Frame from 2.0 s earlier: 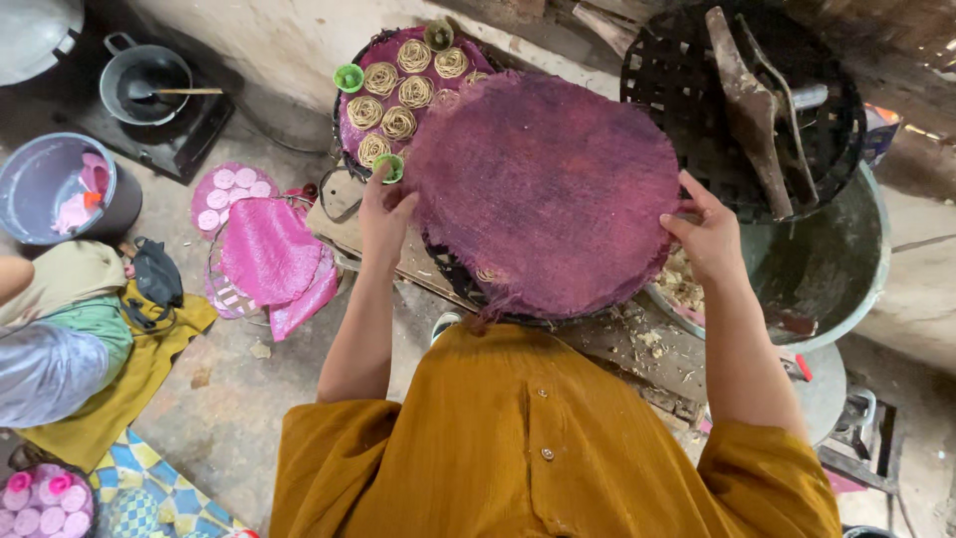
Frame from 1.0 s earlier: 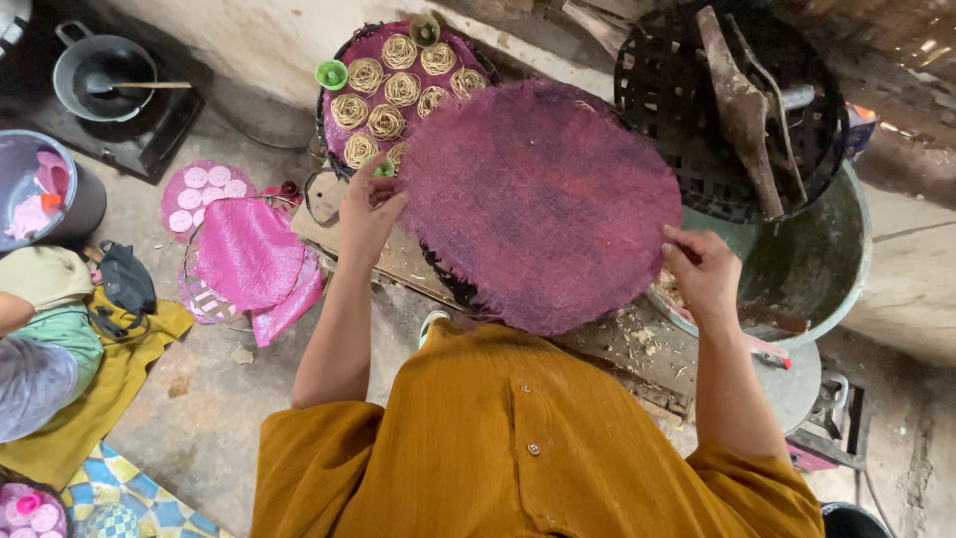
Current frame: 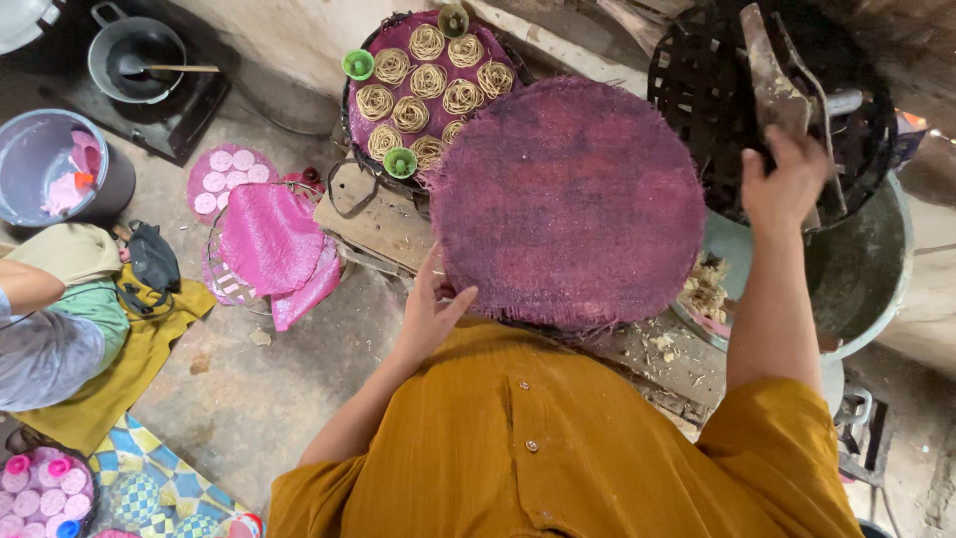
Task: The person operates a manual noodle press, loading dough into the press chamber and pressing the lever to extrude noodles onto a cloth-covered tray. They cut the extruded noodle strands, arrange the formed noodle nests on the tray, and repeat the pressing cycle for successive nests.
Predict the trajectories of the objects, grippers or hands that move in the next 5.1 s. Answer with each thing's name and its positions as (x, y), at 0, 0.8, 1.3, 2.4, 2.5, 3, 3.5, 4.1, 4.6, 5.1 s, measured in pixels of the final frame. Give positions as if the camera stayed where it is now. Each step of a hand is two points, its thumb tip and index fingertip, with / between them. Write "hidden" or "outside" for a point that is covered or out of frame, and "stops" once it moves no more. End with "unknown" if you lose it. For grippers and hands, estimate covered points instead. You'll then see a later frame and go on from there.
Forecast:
wooden press half with metal barrel: (819, 111) (848, 103) (658, 289) (672, 279) (688, 273) (665, 288) (663, 285) (621, 263) (616, 279) (611, 304)
wooden press half with white plunger: (780, 102) (818, 91) (720, 284) (712, 289) (726, 283) (694, 299) (702, 284) (651, 260) (644, 270) (632, 310)
left hand: (470, 294)/(436, 243) (426, 231)/(401, 185) (605, 45)/(730, 48) (676, 90)/(727, 48) (678, 69)/(731, 35) (659, 104)/(715, 87) (657, 40)/(751, 46) (546, 59)/(622, 51) (512, 54)/(598, 63) (527, 112)/(585, 142)
right hand: (741, 138)/(770, 106) (784, 148)/(833, 142) (755, 410)/(694, 372) (742, 380)/(727, 386) (747, 374)/(737, 384) (713, 389)/(703, 397) (735, 378)/(686, 389) (708, 340)/(689, 345) (706, 356)/(699, 336) (685, 386)/(678, 375)

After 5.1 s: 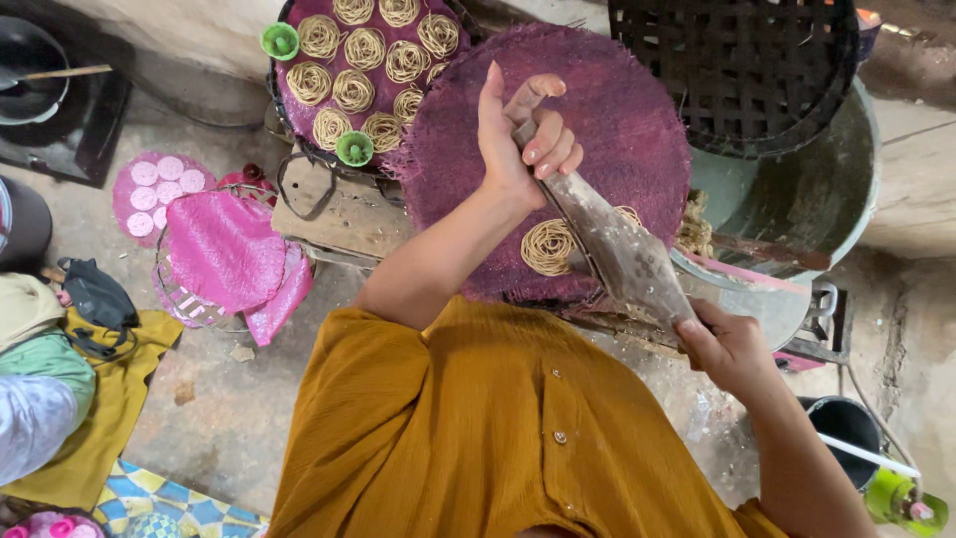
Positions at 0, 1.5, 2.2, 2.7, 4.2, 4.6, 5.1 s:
wooden press half with metal barrel: (606, 257) (709, 182) (784, 250) (712, 171) (623, 155) (599, 162) (605, 226)
wooden press half with white plunger: (630, 260) (755, 176) outside outside (772, 176) (728, 217) (673, 268)
long brown wooden spatula: (762, 251) (762, 251) (762, 251) (762, 251) hidden hidden (716, 254)
left hand: (487, 68)/(556, 92) (722, 189)/(749, 146) (745, 227)/(748, 220) (704, 209)/(753, 140) (674, 204)/(696, 136) (667, 203)/(673, 143) (643, 255)/(652, 190)
right hand: (683, 320)/(674, 310) (690, 296)/(681, 277) (872, 247)/(941, 224) outside (608, 219)/(597, 205) (656, 253)/(654, 247) (683, 255)/(676, 244)

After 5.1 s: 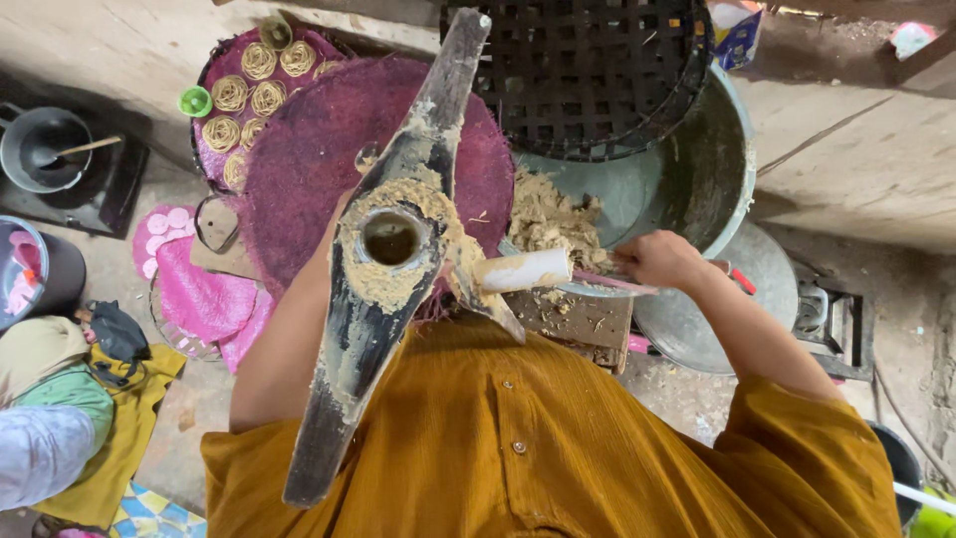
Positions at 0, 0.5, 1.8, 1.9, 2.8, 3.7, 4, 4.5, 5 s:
wooden press half with metal barrel: (391, 239) (449, 230) (537, 139) (530, 136) (555, 169) (532, 143) (557, 153) (542, 147) (561, 156)
wooden press half with white plunger: (475, 276) (486, 269) (543, 222) (543, 221) (558, 239) (552, 222) (561, 224) (552, 221) (563, 228)
long brown wooden spatula: (635, 262) (656, 239) (729, 103) (751, 87) (676, 179) (776, 123) (734, 137) (715, 143) (716, 151)
lump of beige dough: (568, 239) (588, 219) (541, 127) (535, 119) (569, 158) (547, 124) (563, 143) (546, 135) (565, 146)
left hand: (435, 264)/(446, 201) (464, 255)/(460, 195) (549, 151)/(538, 121) (544, 145)/(536, 118) (557, 174)/(552, 150) (539, 150)/(531, 134) (558, 160)/(551, 138) (545, 154)/(537, 140) (560, 162)/(554, 140)
right hand: (615, 265)/(613, 255) (681, 251)/(666, 250) (706, 119)/(711, 98) (754, 94)/(770, 59) (643, 178)/(636, 168) (753, 121)/(779, 120) (711, 140)/(734, 131) (694, 144)/(715, 130) (735, 153)/(765, 129)

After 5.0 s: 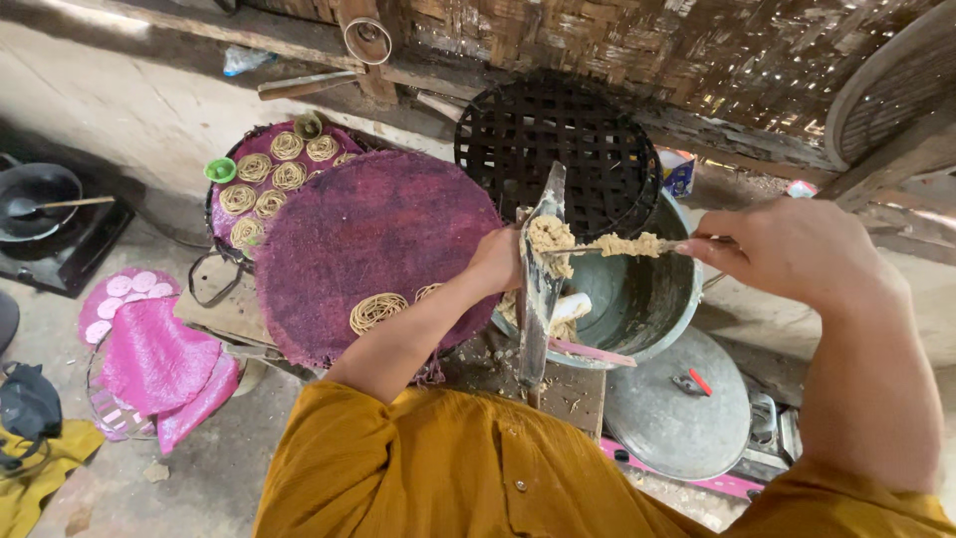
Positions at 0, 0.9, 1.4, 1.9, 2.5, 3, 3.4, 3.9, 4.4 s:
wooden press half with metal barrel: (544, 251) (518, 231) (541, 237) (543, 243) (494, 214) (375, 210) (408, 284) (416, 265) (399, 256)
wooden press half with white plunger: (544, 314) (541, 303) (559, 306) (550, 309) (532, 307) (500, 300) (536, 260) (451, 234) (483, 225)
long brown wooden spatula: (680, 247) (645, 229) (622, 268) (616, 275) (632, 283) (620, 314) stops
lump of beige dough: (550, 241) (525, 221) (550, 227) (551, 226) (497, 210) (375, 209) (410, 287) hidden hidden
left hand: (543, 256)/(538, 238) (530, 238)/(525, 236) (545, 243)/(537, 232) (549, 242)/(539, 231) (523, 226)/(529, 211) (434, 249)/(432, 223) (412, 321)/(417, 219) (431, 283)/(428, 238) (352, 257)/(373, 139)
right hand: (692, 252)/(713, 237) (646, 242)/(658, 226) (618, 273)/(631, 266) (613, 283)/(628, 277) (637, 295)/(644, 286) (533, 310)/(523, 290) (578, 295)/(509, 267) (457, 318)/(459, 229) (538, 312)/(469, 293)

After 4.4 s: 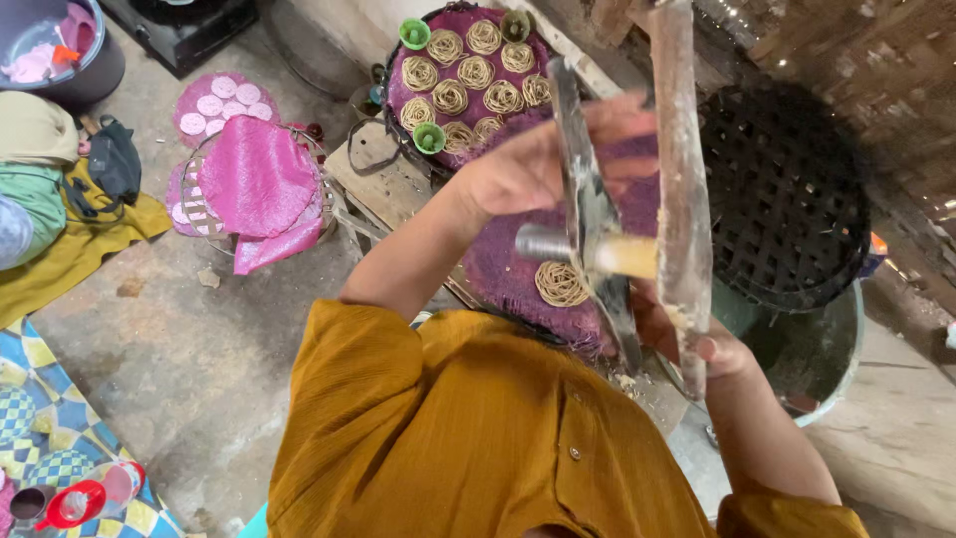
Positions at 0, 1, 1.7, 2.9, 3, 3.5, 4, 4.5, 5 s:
wooden press half with metal barrel: (592, 232) (579, 238) (543, 267) (596, 215) (582, 227) (572, 236) (601, 231) (619, 229) (626, 242)
wooden press half with white plunger: (681, 239) (636, 237) (580, 274) (628, 213) (614, 226) (600, 237) (626, 236) (646, 234) (651, 246)
left hand: (566, 221)/(646, 107) (483, 31)/(567, 14) (413, 58)/(509, 25) (520, 2)/outside (512, 8)/outside (489, 23)/(570, 9) (554, 21)/(633, 20) (594, 30)/(658, 31) (587, 24)/(657, 28)
right hand: (699, 354)/(619, 289) (684, 320)/(649, 318) (637, 369)/(608, 333) (660, 298)/(644, 297) (652, 311)/(636, 315) (633, 319)/(624, 305) (660, 317)/(646, 297) (676, 301)/(649, 327) (678, 314)/(665, 324)

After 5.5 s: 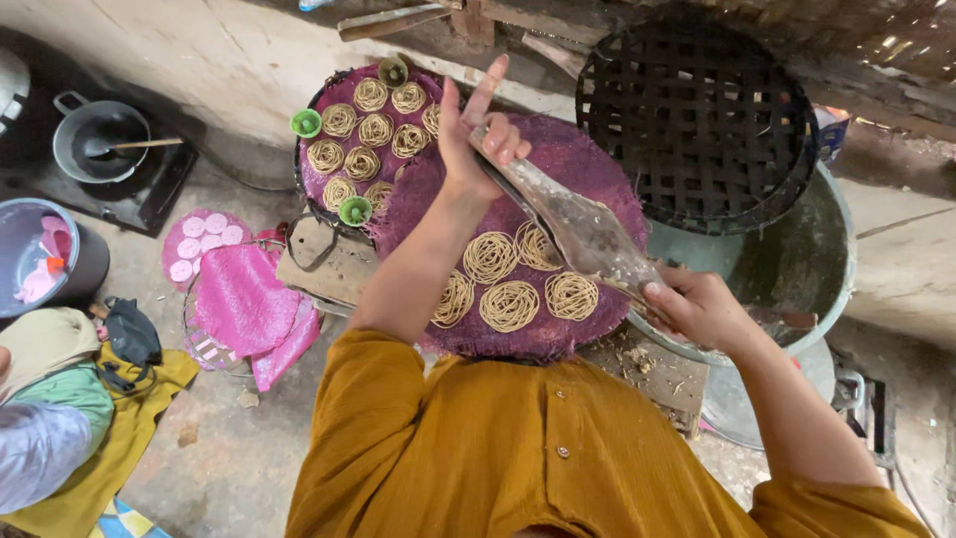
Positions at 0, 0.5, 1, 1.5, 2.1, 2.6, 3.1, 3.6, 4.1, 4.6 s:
wooden press half with metal barrel: (568, 239) (618, 214) (455, 215) (367, 287) (378, 282) (386, 280) (580, 217) (685, 256) (628, 233) (581, 203)
wooden press half with white plunger: (589, 236) (653, 208) (466, 204) (329, 282) (342, 282) (350, 275) (612, 207) (720, 286) (882, 288) (725, 268)
coiled noodle nest: (539, 245) (539, 245) (539, 245) (539, 247) (546, 255) (675, 246) hidden hidden hidden hidden
left hand: (441, 80)/(507, 56) (495, 63)/(581, 41) (497, 226)/(494, 182) (419, 270)/(381, 205) (423, 276)/(399, 227) (404, 280)/(418, 230) (568, 239)/(556, 223) (659, 259)/(659, 248) (622, 250)/(635, 223) (632, 239)/(647, 185)
right hand: (648, 285)/(640, 289) (705, 282)/(684, 265) (584, 235)/(575, 209) (542, 244)/(536, 217) (547, 269)/(542, 241) (690, 246)/(687, 239) (671, 278)/(649, 248) (704, 270)/(728, 251) outside (671, 298)/(686, 273)

